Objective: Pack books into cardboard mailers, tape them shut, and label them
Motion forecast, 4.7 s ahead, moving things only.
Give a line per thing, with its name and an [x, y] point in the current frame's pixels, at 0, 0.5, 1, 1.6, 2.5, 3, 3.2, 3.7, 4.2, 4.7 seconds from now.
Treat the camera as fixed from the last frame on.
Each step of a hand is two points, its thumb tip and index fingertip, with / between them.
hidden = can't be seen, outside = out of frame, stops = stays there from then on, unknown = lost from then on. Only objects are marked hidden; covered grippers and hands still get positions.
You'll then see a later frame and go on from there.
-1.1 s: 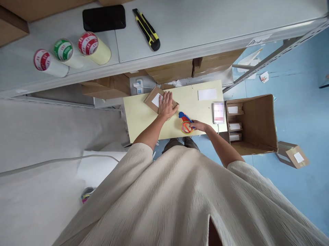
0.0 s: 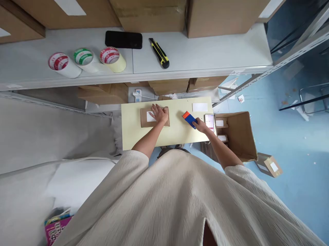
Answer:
white adhesive label: [200, 107] [200, 107] [200, 107] [200, 107] [200, 107] [197, 107] [197, 106] [198, 106] [197, 102] [189, 105]
left hand: [166, 108]/[160, 100] [148, 117]/[144, 106] [146, 117]/[140, 109] [145, 120]/[144, 110] [177, 113]/[180, 110] [181, 116]/[183, 113] [182, 115]/[185, 113] [185, 114]/[188, 112] [188, 102]/[189, 104] [183, 103]/[184, 106]
right hand: [191, 123]/[193, 122] [187, 119]/[188, 117] [160, 111]/[165, 109] [164, 117]/[169, 113] [202, 113]/[201, 109] [200, 111]/[198, 108] [201, 110]/[198, 109] [204, 109]/[201, 105] [193, 107]/[196, 96] [194, 103]/[193, 104]

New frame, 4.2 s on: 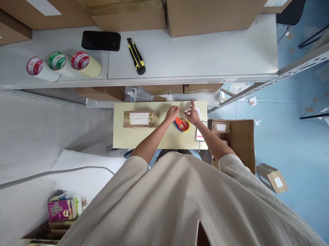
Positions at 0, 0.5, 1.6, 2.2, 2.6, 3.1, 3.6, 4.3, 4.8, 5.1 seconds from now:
white adhesive label: [189, 108] [181, 111] [179, 107] [154, 116] [129, 124] [119, 131] [123, 131] [124, 129] [108, 122] [89, 132]
white label backing paper: hidden hidden hidden hidden hidden hidden hidden hidden [99, 123] [67, 142]
left hand: [179, 108]/[180, 109] [174, 108]/[175, 111] [170, 105]/[171, 106] [147, 111]/[147, 112] [128, 118]/[128, 117] [120, 124]/[123, 122] [125, 124]/[126, 122] [125, 122]/[124, 120] [84, 125]/[77, 127] [60, 150]/[53, 153]
right hand: [184, 113]/[189, 101] [187, 109]/[187, 109] [188, 105]/[189, 106] [164, 112]/[169, 114] [127, 120]/[137, 121] [111, 129]/[120, 126] [120, 128]/[125, 126] [122, 126]/[125, 125] [112, 122]/[117, 122] [96, 127]/[100, 127]

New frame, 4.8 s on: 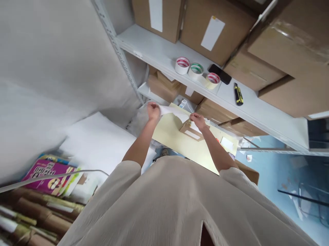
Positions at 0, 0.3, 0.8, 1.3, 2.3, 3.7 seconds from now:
white adhesive label: [182, 115] [163, 113] [147, 116] [172, 109] [197, 125] [195, 127]
white label backing paper: [165, 110] [131, 109] [129, 115] hidden hidden hidden
left hand: [153, 104]/[149, 103] [120, 112]/[116, 111] [128, 115]/[125, 116] [166, 108]/[163, 107] [189, 123]/[190, 117] [186, 132]/[190, 120]
right hand: [188, 116]/[191, 119] [170, 113]/[172, 114] [150, 118]/[149, 112] [179, 112]/[179, 113] [203, 130]/[206, 129] [197, 134]/[204, 128]

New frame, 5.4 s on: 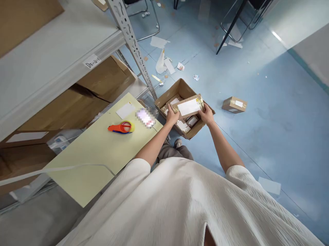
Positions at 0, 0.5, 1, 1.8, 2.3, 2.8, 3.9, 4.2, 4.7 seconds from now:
small brown cardboard mailer: [188, 107] [188, 109] [185, 107] [183, 104] [184, 106] [183, 106] [181, 121] hidden hidden
left hand: [180, 112]/[168, 103] [185, 115]/[176, 110] [183, 111]/[175, 107] [185, 109]/[179, 102] [187, 111]/[180, 104] [183, 114]/[182, 107] [152, 135]/[148, 124] [135, 162]/[127, 154] [108, 241]/[95, 239]
right hand: [198, 109]/[200, 102] [195, 110]/[197, 106] [190, 106]/[191, 103] [187, 107]/[188, 106] [185, 121]/[185, 117] [188, 118]/[188, 117] [176, 126]/[173, 122] [152, 139]/[148, 136] [113, 207]/[110, 205]

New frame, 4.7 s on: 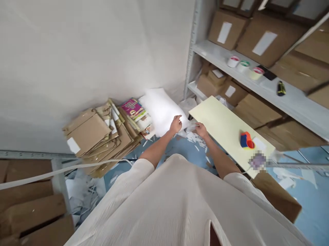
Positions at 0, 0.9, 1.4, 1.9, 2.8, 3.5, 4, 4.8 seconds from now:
magenta book with Chinese title: [132, 108] [132, 108] [131, 105] [130, 106] [135, 104] [177, 105] [216, 119] [227, 121]
left hand: [179, 123]/[183, 116] [135, 124]/[134, 119] [142, 116]/[138, 113] [144, 116]/[138, 114] [136, 113]/[134, 111] [170, 114]/[169, 108] unknown
right hand: [196, 126]/[194, 124] [144, 115]/[142, 116] [138, 109]/[136, 107] [138, 108]/[138, 108] [142, 104]/[142, 103] [183, 111]/[184, 110] [219, 128]/[219, 127] [227, 131]/[228, 131]

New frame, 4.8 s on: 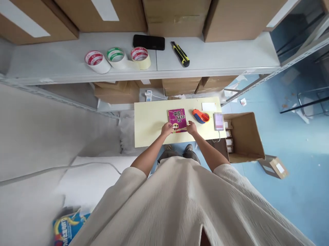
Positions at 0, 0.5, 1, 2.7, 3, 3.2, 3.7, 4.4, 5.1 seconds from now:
magenta book with Chinese title: [177, 120] [177, 120] [176, 121] [165, 119] [166, 120] [169, 121] [173, 118] [159, 121] [147, 115]
left hand: [172, 127]/[173, 125] [171, 130]/[173, 127] [172, 133]/[173, 129] [163, 129]/[161, 124] [164, 130]/[163, 125] [168, 131]/[167, 126] [172, 123]/[173, 121] [157, 131]/[158, 126] [152, 135]/[149, 124]
right hand: [186, 126]/[186, 122] [184, 126]/[185, 122] [180, 126]/[181, 125] [173, 127]/[173, 124] [173, 126]/[173, 124] [176, 127]/[176, 127] [178, 123]/[179, 123] [167, 131]/[166, 129] [159, 132]/[155, 124]

